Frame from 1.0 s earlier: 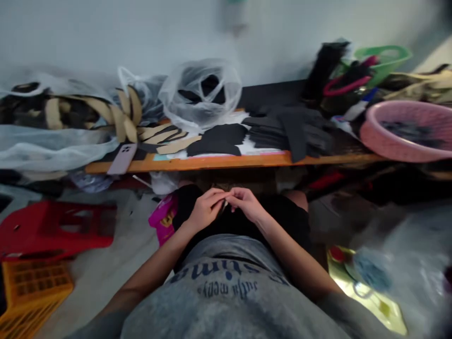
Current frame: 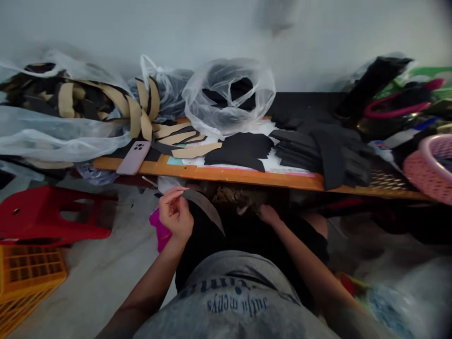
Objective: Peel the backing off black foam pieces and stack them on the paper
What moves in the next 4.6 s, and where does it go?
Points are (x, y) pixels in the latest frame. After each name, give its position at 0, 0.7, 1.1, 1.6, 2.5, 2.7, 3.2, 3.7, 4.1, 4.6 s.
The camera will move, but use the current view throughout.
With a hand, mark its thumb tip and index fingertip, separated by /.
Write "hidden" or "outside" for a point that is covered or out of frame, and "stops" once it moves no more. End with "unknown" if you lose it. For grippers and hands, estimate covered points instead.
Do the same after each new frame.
curved black foam strip: (206, 205) (243, 162) (222, 177) (237, 159) (240, 160) (241, 160) (238, 161) stops
left hand: (182, 195)/(181, 193) (207, 159)/(204, 161) (214, 151)/(211, 152) (210, 152)/(205, 151) (212, 164)/(209, 165) stops
right hand: (251, 204)/(254, 205) (266, 186)/(258, 179) (260, 164)/(257, 162) (263, 173)/(268, 158) (270, 164)/(273, 165) (268, 159)/(271, 162) (263, 160)/(267, 163) stops

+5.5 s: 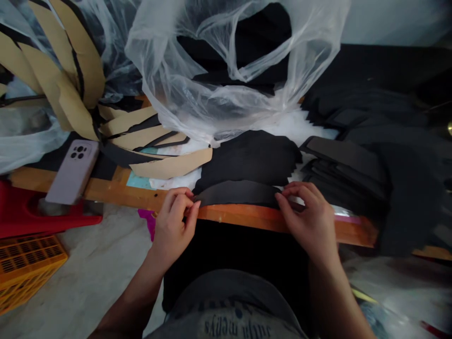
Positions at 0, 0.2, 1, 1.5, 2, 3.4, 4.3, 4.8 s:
curved black foam strip: (237, 192) (237, 196) (236, 192) (235, 192) (236, 191) (387, 168) (372, 164) (372, 164)
curved black foam strip: (172, 166) (172, 166) (172, 166) (172, 166) (172, 166) (173, 166) (251, 285) (237, 279)
left hand: (195, 203)/(193, 211) (191, 205)/(190, 210) (194, 195)/(191, 200) (194, 195)/(191, 200) (194, 193)/(180, 198) (166, 176)/(174, 164) (242, 278)/(263, 288) (247, 282)/(254, 285)
right hand: (280, 192)/(283, 198) (283, 195)/(285, 199) (281, 192)/(283, 197) (280, 191)/(283, 197) (277, 192)/(283, 198) (444, 210)/outside (258, 303)/(261, 286) (256, 276)/(255, 274)

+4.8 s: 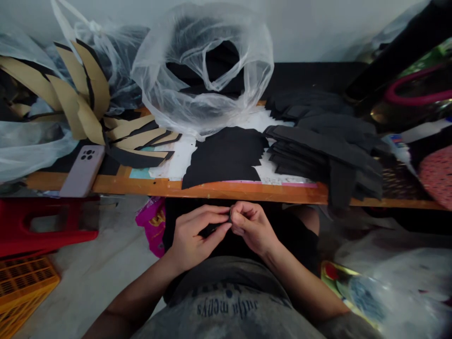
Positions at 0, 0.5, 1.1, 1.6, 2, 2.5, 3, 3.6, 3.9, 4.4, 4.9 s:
curved black foam strip: (220, 222) (220, 217) (220, 217) (213, 213) (183, 199) (211, 211) (219, 180) (220, 172) (220, 172) (221, 171) (225, 172)
left hand: (228, 224)/(231, 221) (221, 217)/(227, 217) (221, 220)/(227, 218) (203, 211)/(207, 217) (148, 205)/(148, 209) (219, 226)/(225, 222) (193, 184)/(196, 176) (193, 175)/(191, 172) (193, 175)/(192, 172) (191, 175)/(192, 173) (195, 184)/(194, 180)
right hand: (232, 214)/(235, 222) (226, 215)/(226, 221) (224, 219)/(228, 223) (231, 213)/(234, 217) (245, 210)/(247, 213) (228, 219)/(221, 209) (254, 177)/(255, 178) (247, 167)/(250, 171) (247, 168)/(249, 172) (249, 168)/(251, 172) (254, 170)/(259, 175)

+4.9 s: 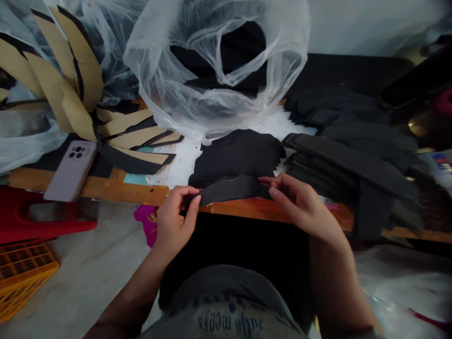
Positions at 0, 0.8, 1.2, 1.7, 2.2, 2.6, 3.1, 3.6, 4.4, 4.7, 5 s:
curved black foam strip: (233, 188) (228, 207) (222, 223) (231, 199) (229, 200) (229, 200) (226, 202) (343, 146) (344, 154) stops
curved black foam strip: (131, 164) (131, 164) (131, 164) (131, 164) (131, 164) (131, 164) (131, 164) (126, 161) (172, 192) (195, 213) (250, 262)
black fabric piece: (233, 181) (235, 195) (228, 201) (229, 196) (227, 196) (226, 196) (224, 201) (343, 146) hidden hidden hidden
left hand: (196, 198)/(196, 193) (195, 211)/(196, 208) (180, 232)/(181, 236) (199, 216)/(199, 216) (198, 214)/(198, 216) (199, 214)/(194, 206) (197, 223)/(195, 224) (152, 171)/(155, 163) (151, 191)/(149, 172) (121, 181)/(117, 168) (223, 268)/(253, 271)
right hand: (268, 189)/(274, 195) (266, 239)/(273, 241) (263, 227)/(263, 229) (258, 188)/(264, 192) (255, 186)/(260, 189) (252, 186)/(257, 185) (250, 192)/(244, 186) (390, 146)/(398, 131) (192, 197)/(200, 202) (243, 219)/(251, 225) (238, 280)/(256, 274)

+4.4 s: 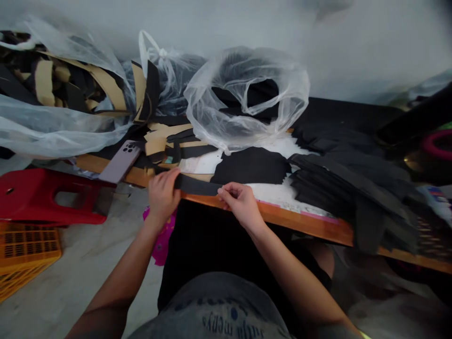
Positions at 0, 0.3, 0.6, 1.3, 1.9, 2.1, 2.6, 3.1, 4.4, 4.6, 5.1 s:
curved black foam strip: (196, 186) (220, 197) (260, 229) (212, 197) (237, 199) (235, 188) (241, 179) (240, 181) (343, 174) (340, 176) (340, 176)
curved black foam strip: hidden (170, 170) (170, 170) (170, 170) (170, 170) (170, 170) (170, 170) (170, 170) (172, 173) (176, 175) (201, 179)
left hand: (179, 184)/(181, 169) (161, 171)/(161, 162) (237, 239)/(262, 235) (189, 192)/(187, 191) (210, 184)/(207, 184) (212, 182)/(209, 181) (218, 183)/(214, 181) (217, 184)/(213, 184) (192, 175)/(196, 171) (197, 180)/(198, 174) (173, 174)/(176, 167)
right hand: (216, 188)/(220, 196) (255, 206)/(260, 214) (250, 240)/(263, 245) unknown

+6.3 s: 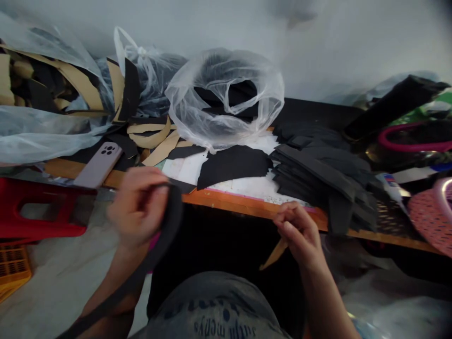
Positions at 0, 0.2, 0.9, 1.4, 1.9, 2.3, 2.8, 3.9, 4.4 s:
curved black foam strip: (152, 259) (211, 250) (261, 191) (242, 184) (235, 182) (234, 182) (232, 183) (239, 180) (332, 158)
curved black foam strip: (173, 185) (173, 185) (173, 185) (173, 185) (173, 185) (173, 185) (173, 185) (155, 173) (203, 185)
tan backing paper: (275, 253) (265, 244) (280, 243) (258, 234) (263, 228) (262, 225) (270, 232) (278, 220) (321, 220)
left hand: (168, 186)/(170, 180) (220, 212)/(244, 197) (209, 190)/(222, 184) (208, 189)/(208, 181) (205, 185)/(205, 182) (205, 185)/(205, 182) (205, 185)/(202, 179) (178, 190)/(180, 185) (197, 207)/(207, 203)
right hand: (281, 220)/(282, 215) (241, 222)/(244, 211) (302, 200)/(309, 204) (275, 194)/(282, 201) (263, 193)/(265, 197) (261, 192)/(263, 195) (261, 193)/(268, 200) (270, 185)/(269, 183) (333, 172)/(336, 159)

